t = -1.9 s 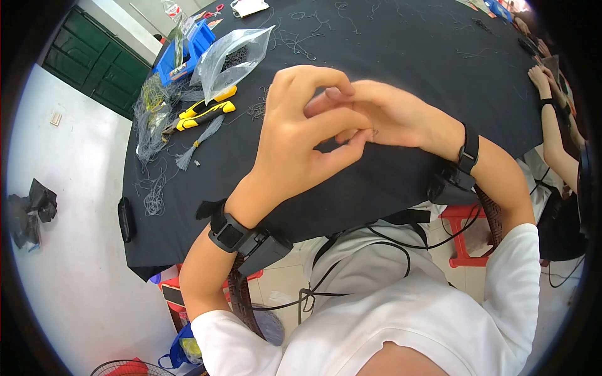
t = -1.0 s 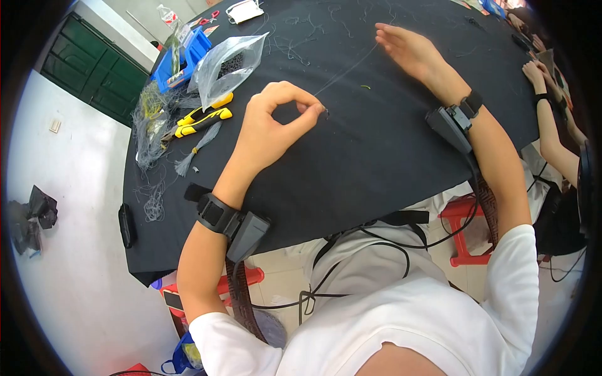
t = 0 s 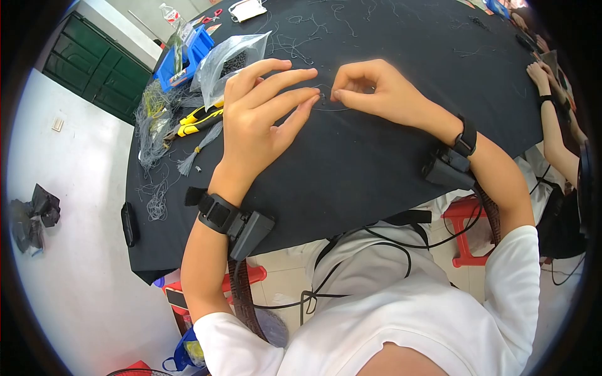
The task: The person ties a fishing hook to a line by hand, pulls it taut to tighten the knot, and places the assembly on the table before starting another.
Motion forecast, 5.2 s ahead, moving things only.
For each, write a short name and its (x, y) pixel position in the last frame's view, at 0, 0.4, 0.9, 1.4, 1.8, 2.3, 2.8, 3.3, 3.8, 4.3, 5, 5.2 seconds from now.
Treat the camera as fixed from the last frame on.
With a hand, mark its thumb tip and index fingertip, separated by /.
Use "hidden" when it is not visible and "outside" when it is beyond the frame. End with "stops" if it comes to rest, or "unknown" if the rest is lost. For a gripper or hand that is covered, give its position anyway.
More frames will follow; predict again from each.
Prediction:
right hand: (342, 95)/(340, 101) (341, 94)/(339, 99) (340, 95)/(340, 101) (341, 95)/(341, 101) (341, 96)/(341, 101) (335, 98)/(332, 104) (330, 103)/(330, 106) (332, 93)/(334, 98) (331, 107)/(336, 107) (336, 93)/(338, 93) (336, 112)/(336, 111) (337, 108)/(336, 108)

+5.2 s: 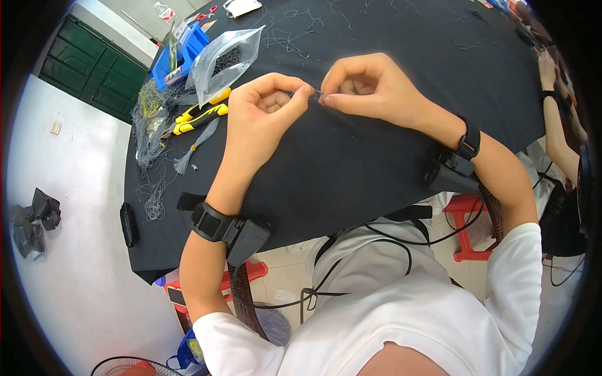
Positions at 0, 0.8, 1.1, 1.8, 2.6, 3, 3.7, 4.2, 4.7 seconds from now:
fishing hook with gray line: (317, 95) (321, 95) (328, 96) (323, 91) (350, 97) (345, 98) (316, 85) (349, 94) (342, 91)
left hand: (307, 91)/(307, 91) (311, 97)/(309, 98) (318, 107)/(317, 101) (309, 86)/(309, 76) (338, 115)/(341, 106) (327, 106)/(329, 94) (302, 83)/(301, 71) (334, 107)/(336, 100) (323, 102)/(325, 90)
right hand: (333, 103)/(332, 103) (335, 99)/(337, 92) (339, 86)/(340, 84) (322, 114)/(332, 119) (344, 72)/(354, 71) (336, 81)/(346, 85) (329, 118)/(338, 117) (347, 71)/(351, 63) (337, 78)/(347, 80)

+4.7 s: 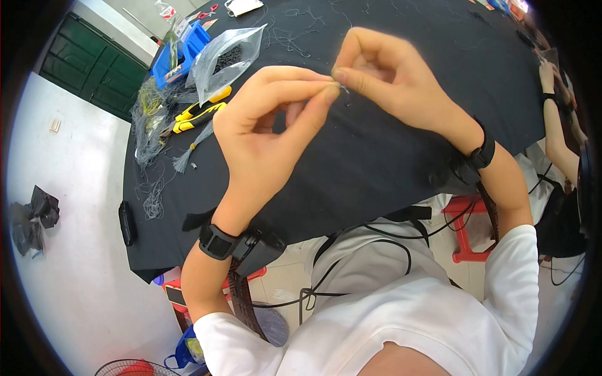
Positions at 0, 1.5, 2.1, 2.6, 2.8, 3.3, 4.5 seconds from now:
fishing hook with gray line: (344, 90) (340, 91) (336, 99) (355, 100) (338, 88) (321, 90) (327, 92)
left hand: (325, 101)/(328, 89) (321, 96)/(322, 83) (334, 103)/(334, 95) (345, 113)/(348, 104) (323, 93)/(324, 82) (313, 85)/(315, 75) (310, 87)/(312, 79)
right hand: (339, 77)/(349, 79) (333, 91)/(342, 96) (345, 94)/(351, 92) (344, 75)/(352, 77) (335, 81)/(342, 86) (327, 116)/(338, 110) (326, 93)/(334, 97)

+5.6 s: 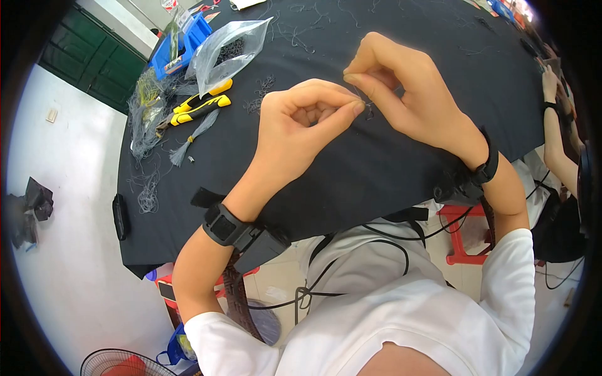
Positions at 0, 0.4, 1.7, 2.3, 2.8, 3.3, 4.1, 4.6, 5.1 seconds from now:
fishing hook with gray line: (363, 102) (351, 91) (335, 84) (331, 86) (291, 88) (306, 65) (322, 81) (288, 76) (279, 85)
left hand: (352, 111)/(355, 105) (338, 95)/(341, 86) (323, 79)/(322, 67) (317, 75)/(319, 63) (278, 50)/(291, 46) (297, 59)/(298, 52) (296, 75)/(297, 65) (220, 54)/(211, 52) (186, 59)/(179, 58)
right hand: (361, 79)/(364, 73) (348, 82)/(359, 82) (350, 111)/(344, 101) (341, 135)/(327, 128) (335, 154)/(304, 141) (347, 86)/(338, 75) (341, 102)/(343, 102) (340, 112)/(343, 111) (342, 123)/(344, 120)

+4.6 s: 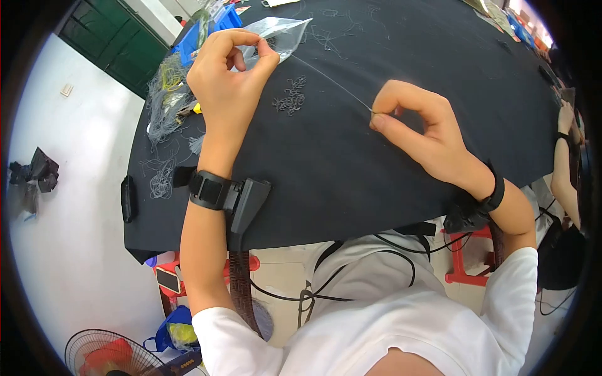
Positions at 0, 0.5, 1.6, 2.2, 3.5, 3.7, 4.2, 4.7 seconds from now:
fishing hook with gray line: (329, 80) (318, 87) (309, 91) (345, 103) (379, 121) (376, 121) (376, 113) (376, 111)
left hand: (263, 47)/(254, 44) (224, 47)/(216, 45) (193, 58)/(186, 59) (275, 36)/(274, 29) (371, 109)/(379, 97) (370, 107)/(376, 95) (366, 94)/(367, 79) (367, 102)/(370, 87)
right hand: (380, 123)/(382, 122) (381, 133)/(383, 131) (382, 136)/(386, 135) (399, 65)/(387, 79) (399, 102)/(386, 101) (396, 102)/(383, 101) (390, 96)/(383, 89) (389, 97)/(383, 92)

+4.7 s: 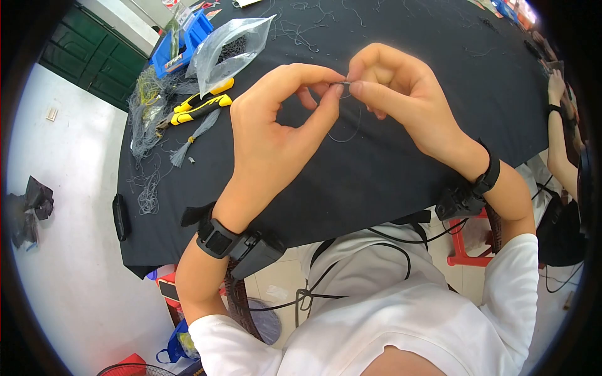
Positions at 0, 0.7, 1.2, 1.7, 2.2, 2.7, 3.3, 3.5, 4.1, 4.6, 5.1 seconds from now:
fishing hook with gray line: (347, 103) (301, 60) (335, 62) (373, 37) (393, 104) (389, 46) (513, 27) (514, 31) hidden hidden hidden
left hand: (332, 95)/(333, 79) (222, 52)/(229, 49) (276, 55)/(301, 61) (301, 70)/(321, 82) (303, 68)/(323, 79) (288, 64)/(309, 74) (304, 71)/(326, 89) (322, 92)/(332, 114) (333, 67)/(336, 106) (325, 105)/(341, 116) (329, 112)/(345, 122)
right hand: (355, 87)/(350, 82) (354, 70)/(355, 74) (385, 5)/(386, 6) (444, 5)/(443, 8) (408, 88)/(393, 68) (423, 48)/(421, 53) (517, 11)/(516, 16) unknown

